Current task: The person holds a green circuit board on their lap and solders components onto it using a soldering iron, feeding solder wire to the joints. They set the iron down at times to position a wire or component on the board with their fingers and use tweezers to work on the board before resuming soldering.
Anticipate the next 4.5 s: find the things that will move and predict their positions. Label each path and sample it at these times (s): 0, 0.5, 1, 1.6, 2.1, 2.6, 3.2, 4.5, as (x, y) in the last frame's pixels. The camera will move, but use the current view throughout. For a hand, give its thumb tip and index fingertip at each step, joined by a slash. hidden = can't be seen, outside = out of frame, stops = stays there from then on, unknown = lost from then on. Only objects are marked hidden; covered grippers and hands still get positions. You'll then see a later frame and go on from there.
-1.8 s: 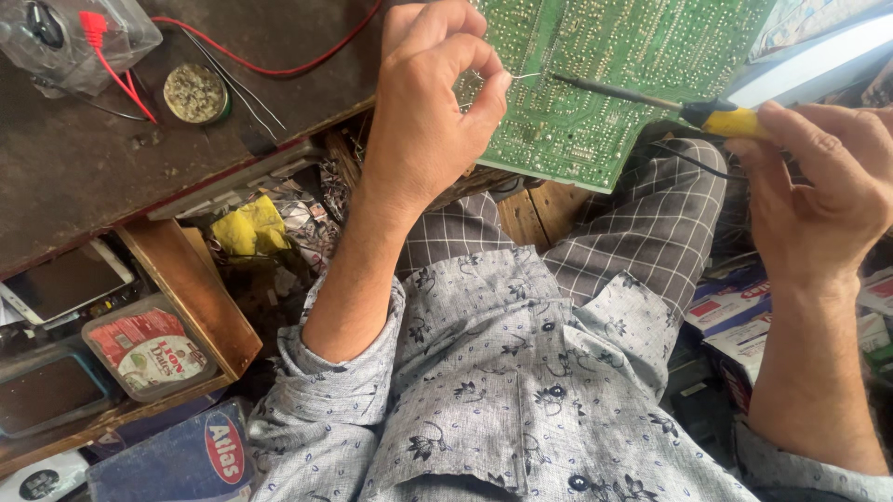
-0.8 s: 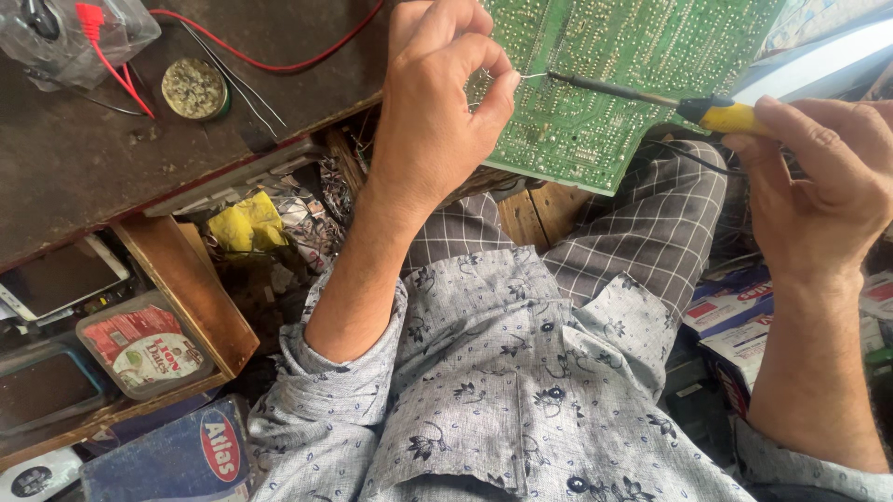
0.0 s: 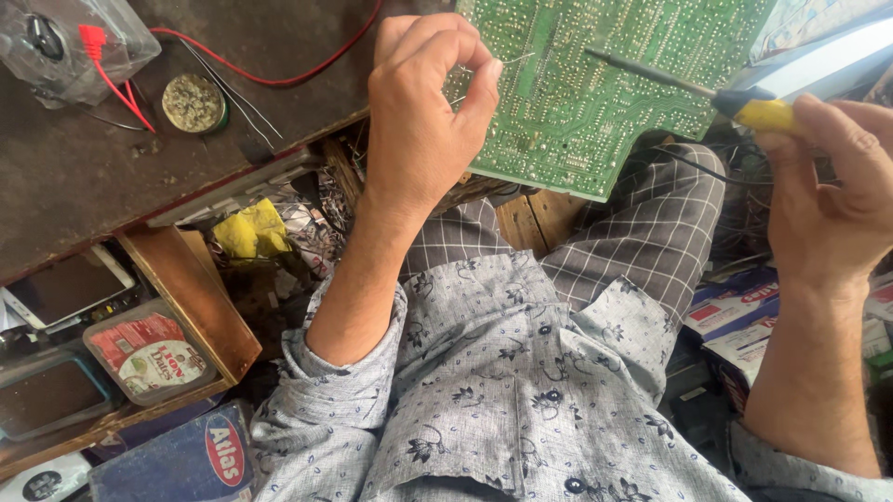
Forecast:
yellow-handled soldering iron: (735, 103) (692, 142) (693, 128) (688, 142) (686, 140) (830, 122) (729, 129) (734, 153)
piece of solder wire: (505, 63) (505, 73) (504, 99) (505, 104) (508, 104) (505, 103) (514, 53) hidden
left hand: (494, 64)/(479, 67) (491, 74)/(476, 77) (491, 96)/(477, 100) (491, 99)/(477, 103) (497, 97)/(482, 105) (494, 99)/(480, 103) (501, 58)/(488, 65) unknown
right hand: (771, 157)/(795, 125) (741, 174)/(753, 142) (737, 168)/(754, 141) (734, 182)/(748, 152) (733, 179)/(748, 153) (810, 175)/(842, 150) (757, 173)/(788, 148) (740, 189)/(759, 178)

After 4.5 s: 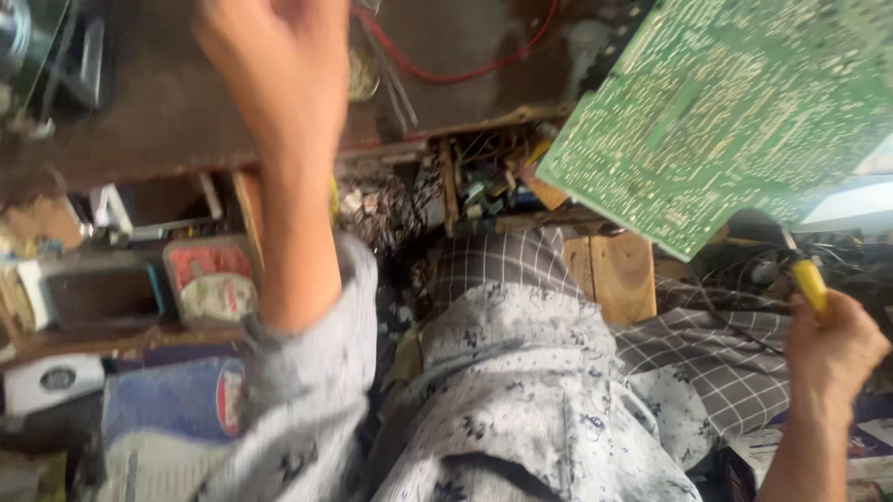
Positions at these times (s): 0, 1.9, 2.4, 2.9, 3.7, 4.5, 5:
green circuit board: (733, 91) (733, 91) (734, 88) (694, 122) (743, 120) (703, 92) (731, 65)
metal tweezers: (391, 77) outside hidden hidden outside outside (707, 256)
right hand: (797, 297)/(818, 293) outside/(780, 269) outside outside outside (797, 234)/(791, 221) (641, 277)/(628, 258)

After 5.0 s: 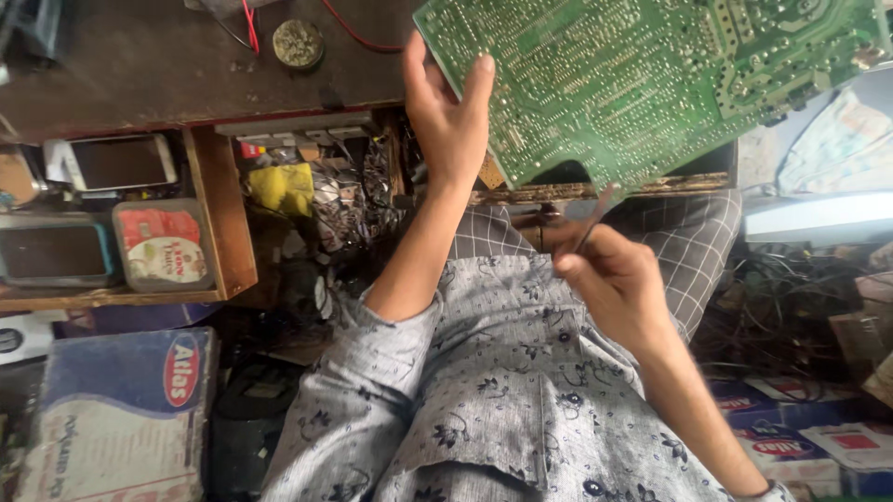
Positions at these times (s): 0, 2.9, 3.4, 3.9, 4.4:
yellow-handled soldering iron: hidden (773, 231) (702, 164) (791, 158) (747, 223)
green circuit board: (642, 63) (592, 74) (592, 74) (589, 84) (633, 126)
metal tweezers: (592, 223) hidden outside stops
left hand: (484, 51)/(425, 7) (470, 45)/(488, 23) (556, 232)/(565, 205) (453, 28)/(442, 26) (496, 140)/(488, 133)
right hand: (559, 257)/(549, 239) (706, 270)/(703, 249) (601, 229)/(634, 205) (714, 191)/(721, 187) (788, 191)/(781, 202)

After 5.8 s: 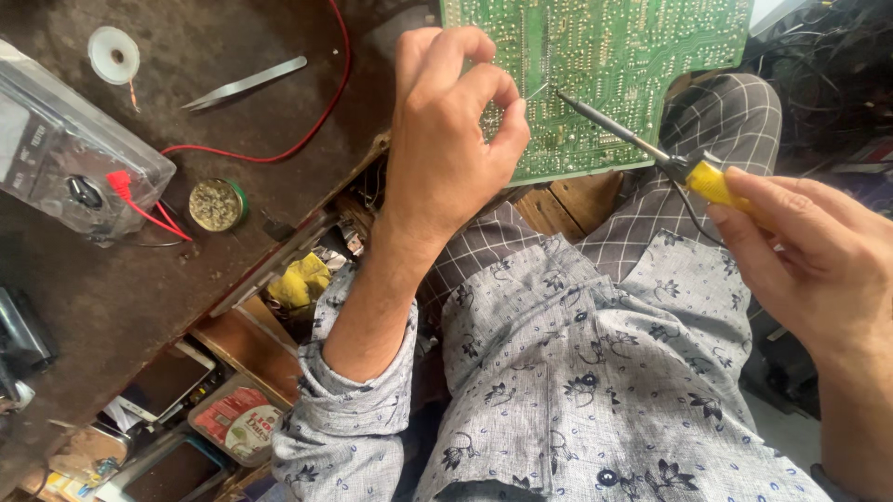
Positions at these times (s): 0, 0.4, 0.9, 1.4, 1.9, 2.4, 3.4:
yellow-handled soldering iron: (688, 170) (685, 163) (689, 168) (686, 167) (687, 165) (717, 160) (617, 104)
left hand: (515, 98)/(503, 105) (518, 95)/(506, 101) (523, 96)/(511, 104) (522, 94)/(510, 103) (521, 95)/(508, 105) (509, 89)/(499, 97) (318, 108)/(267, 108)
right hand: (717, 206)/(732, 169) (713, 196)/(727, 161) (716, 204)/(729, 169) (714, 203)/(725, 168) (715, 199)/(728, 166) (734, 203)/(749, 167) (654, 164)/(667, 127)

